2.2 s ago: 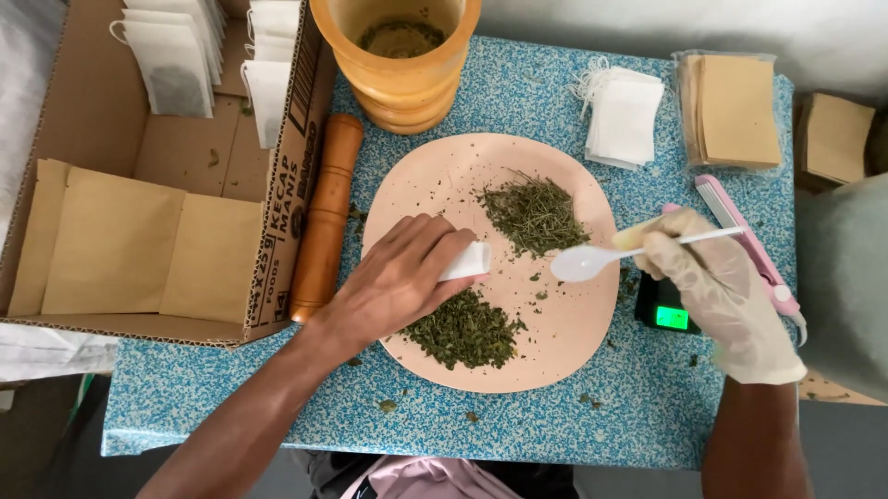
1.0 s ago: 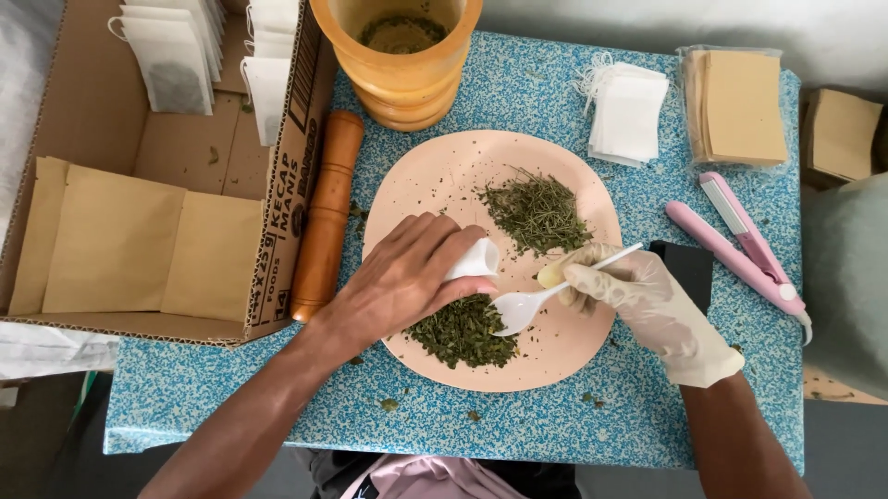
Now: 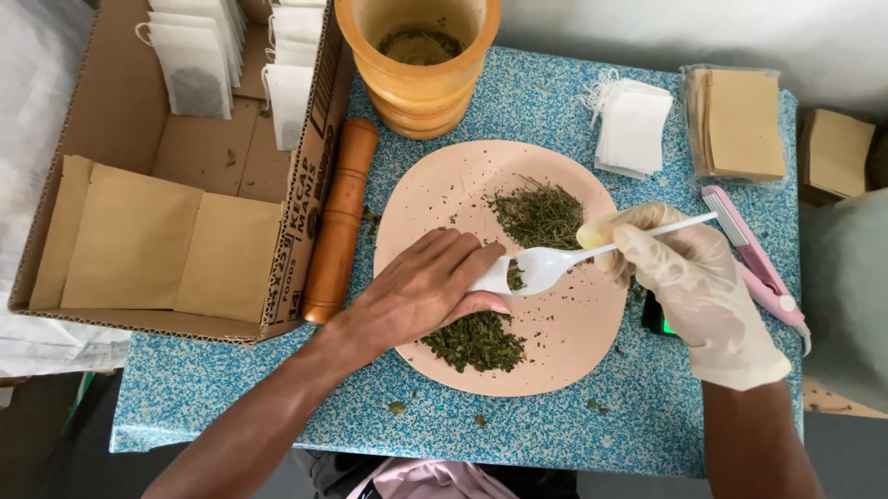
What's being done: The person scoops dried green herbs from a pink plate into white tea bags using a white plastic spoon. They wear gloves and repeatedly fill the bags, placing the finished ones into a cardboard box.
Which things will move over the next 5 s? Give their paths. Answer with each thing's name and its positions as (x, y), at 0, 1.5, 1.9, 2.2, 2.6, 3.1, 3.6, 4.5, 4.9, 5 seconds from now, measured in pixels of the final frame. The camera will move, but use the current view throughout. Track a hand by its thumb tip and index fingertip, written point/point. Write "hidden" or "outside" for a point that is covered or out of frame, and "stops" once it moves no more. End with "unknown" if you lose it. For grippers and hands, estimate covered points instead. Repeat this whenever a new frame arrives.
white plastic spoon: (597, 251) (536, 283) (530, 300) (516, 316) (556, 284) (565, 269) (547, 277) (611, 251) (598, 247) (596, 250)
white tea bag: (491, 277) (477, 247) (481, 251) (479, 250) (480, 254) (481, 255) (480, 255) (484, 268) stops
left hand: (505, 312)/(499, 254) (499, 272)/(490, 217) (497, 275)/(492, 223) (497, 276)/(492, 223) (496, 278)/(490, 226) (499, 276)/(492, 227) (498, 281)/(494, 228) (495, 294)/(491, 241) stops
right hand: (623, 237)/(595, 237) (545, 268)/(526, 278) (539, 285)/(521, 294) (521, 307)/(512, 316) (570, 260)/(550, 277) (579, 253)/(562, 260) (558, 262)/(538, 272) (648, 226)/(626, 241) (628, 239)/(596, 234) (621, 246)/(594, 240)

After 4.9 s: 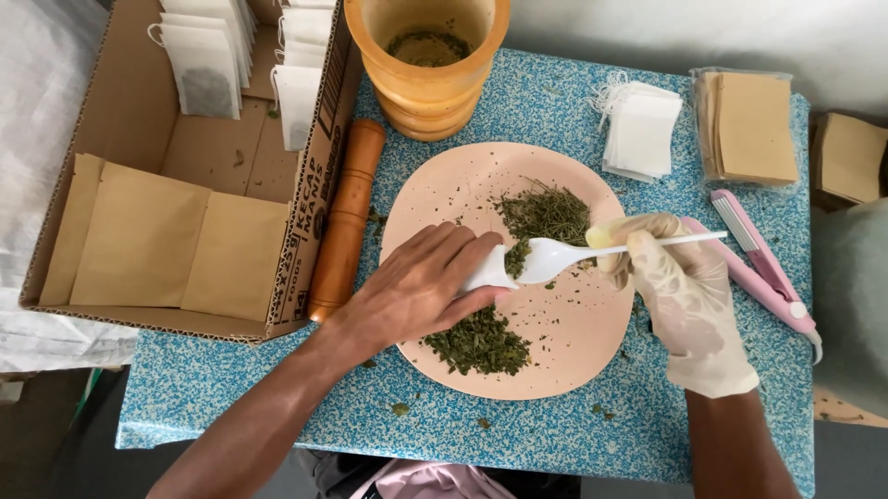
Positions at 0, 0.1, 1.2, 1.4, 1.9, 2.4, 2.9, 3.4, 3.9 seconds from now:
white plastic spoon: (605, 251) (604, 254) (607, 296) (612, 243) (550, 271) (550, 276) (568, 272) (615, 245) (588, 312)
white tea bag: (490, 270) (490, 269) (483, 257) (485, 250) (485, 249) (485, 252) (485, 254) (490, 269) (489, 266)
left hand: (502, 296)/(496, 245) (501, 295)/(496, 241) (498, 279)/(492, 222) (499, 272)/(488, 220) (500, 271)/(496, 218) (500, 274)/(496, 221) (499, 276)/(496, 221) (497, 293)/(496, 237) (500, 288)/(495, 231)
right hand: (636, 243)/(603, 237) (629, 250)/(601, 244) (613, 310)/(577, 295) (628, 227)/(591, 231) (566, 258)/(544, 264) (565, 258)/(546, 265) (592, 248)/(561, 254) (651, 230)/(625, 241) (587, 324)/(578, 301)

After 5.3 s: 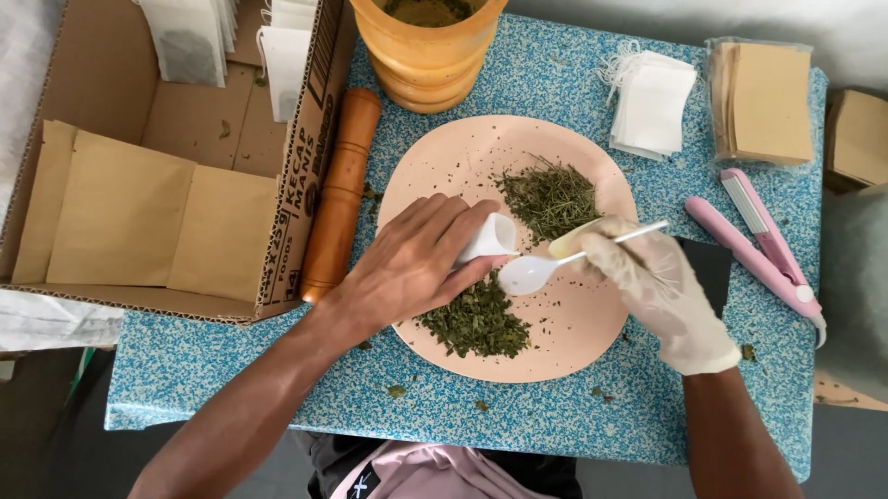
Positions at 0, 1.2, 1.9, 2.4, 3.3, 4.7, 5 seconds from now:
white plastic spoon: (573, 258) (604, 258) (600, 291) (537, 288) (550, 297) (549, 273) (541, 277)
white tea bag: (490, 238) (485, 233) (483, 237) (474, 217) (534, 246) (464, 212) (460, 220)
left hand: (504, 262)/(495, 204) (500, 255)/(490, 200) (501, 256)/(495, 201) (488, 234)/(477, 207) (520, 229)/(537, 227) (478, 233)/(476, 188) (476, 242)/(466, 200)
right hand: (593, 254)/(557, 248) (642, 241)/(609, 243) (598, 303)/(585, 275) (538, 353)/(532, 286) (566, 227)/(563, 225) (546, 277)/(545, 269) (577, 273)/(531, 255)

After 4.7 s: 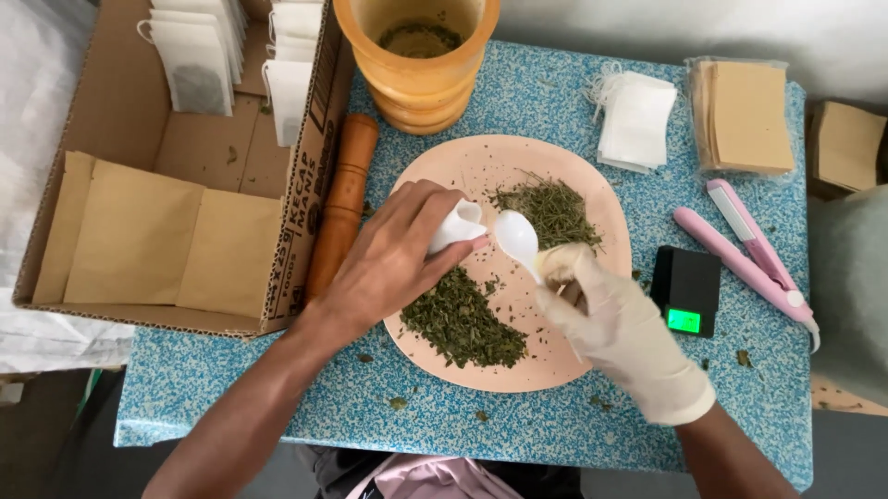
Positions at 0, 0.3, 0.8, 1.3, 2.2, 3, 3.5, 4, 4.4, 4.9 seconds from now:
white plastic spoon: (541, 283) (532, 285) (563, 292) (538, 306) (561, 269) (544, 281) (545, 280) (579, 269) (593, 237) (548, 251)
white tea bag: (458, 226) (455, 234) (455, 239) (468, 251) (467, 252) (467, 252) (466, 252) (456, 246) (471, 266) (478, 270)
left hand: (472, 246)/(468, 203) (470, 254)/(460, 214) (472, 262)/(459, 222) (489, 280)/(472, 236) (488, 282)/(472, 235) (489, 283)/(474, 235) (487, 282)/(473, 237) (485, 266)/(452, 233) (495, 296)/(471, 245) (500, 301)/(480, 241)
right hand: (539, 286)/(538, 279) (567, 281)/(523, 266) (569, 294)/(541, 281) (541, 300)/(518, 297) (560, 266)/(545, 269) (539, 283)/(522, 276) (545, 279)/(527, 276) (590, 270)/(571, 269) (608, 236)/(589, 225) (531, 260)/(505, 245)

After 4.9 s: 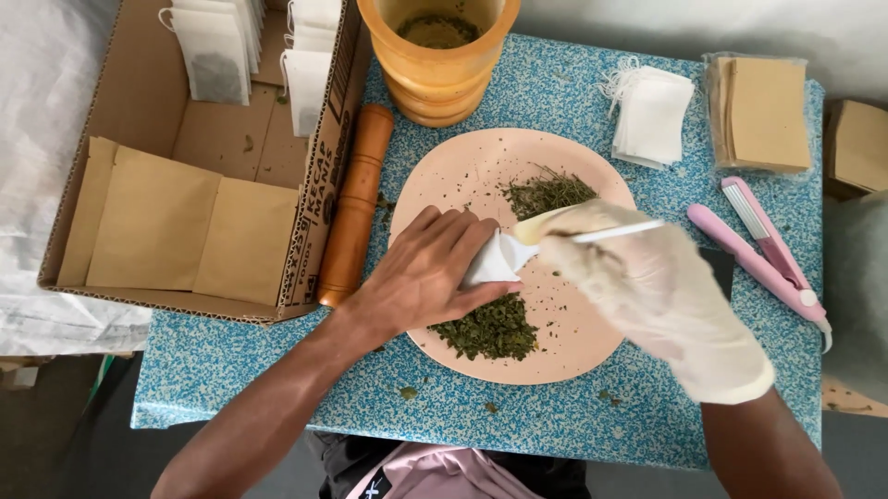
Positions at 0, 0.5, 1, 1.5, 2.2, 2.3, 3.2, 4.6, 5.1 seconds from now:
white plastic spoon: (566, 241) (580, 291) (559, 285) (561, 280) (573, 277) (591, 268) (570, 266) (592, 263) (617, 239)
white tea bag: (491, 262) (491, 259) (480, 244) (482, 245) (482, 246) (482, 245) (483, 250) (479, 245) (487, 257)
left hand: (513, 293)/(494, 233) (516, 291)/(494, 229) (505, 268)/(482, 221) (511, 274)/(483, 222) (511, 272)/(484, 226) (509, 271)/(484, 223) (513, 274)/(485, 229) (500, 262)/(483, 221) (513, 281)/(491, 230)
right hand: (547, 251)/(521, 236) (556, 273)/(540, 263) (565, 287)/(538, 281) (564, 285)/(536, 273) (571, 278)/(551, 271) (585, 270)/(562, 266) (576, 255)/(548, 263) (607, 254)/(575, 257) (639, 232)/(615, 230)

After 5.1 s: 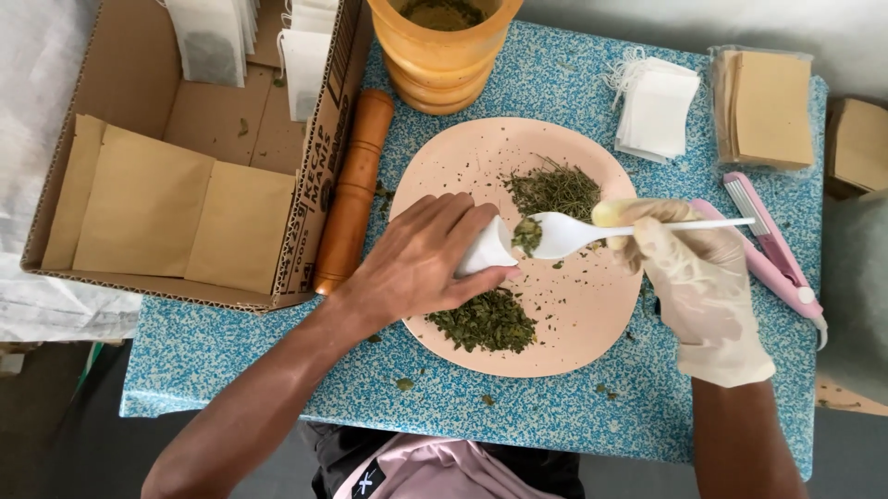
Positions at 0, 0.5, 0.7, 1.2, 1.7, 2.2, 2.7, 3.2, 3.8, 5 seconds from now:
white plastic spoon: (622, 231) (593, 278) (583, 303) (575, 273) (542, 312) (544, 317) (544, 317) (544, 317) hidden (603, 275)
white tea bag: (488, 248) (497, 254) (495, 250) (482, 229) (478, 227) (490, 245) (518, 232) (528, 243) (513, 232) (492, 258)
left hand: (514, 273)/(492, 221) (512, 278)/(498, 221) (515, 277)/(497, 220) (509, 249)/(484, 208) (510, 250)/(481, 206) (509, 272)/(510, 221) (496, 227)/(504, 227) (504, 235)/(505, 238) (521, 284)/(513, 206) (505, 296)/(502, 235)
right hand: (644, 225)/(618, 223) (575, 283)/(564, 250) (568, 307)/(563, 272) (572, 291)/(568, 264) (556, 417)/(529, 310) (508, 254)/(516, 243) (516, 237)/(518, 197) (513, 241)/(525, 230) (473, 290)/(485, 266) (609, 281)/(605, 265)

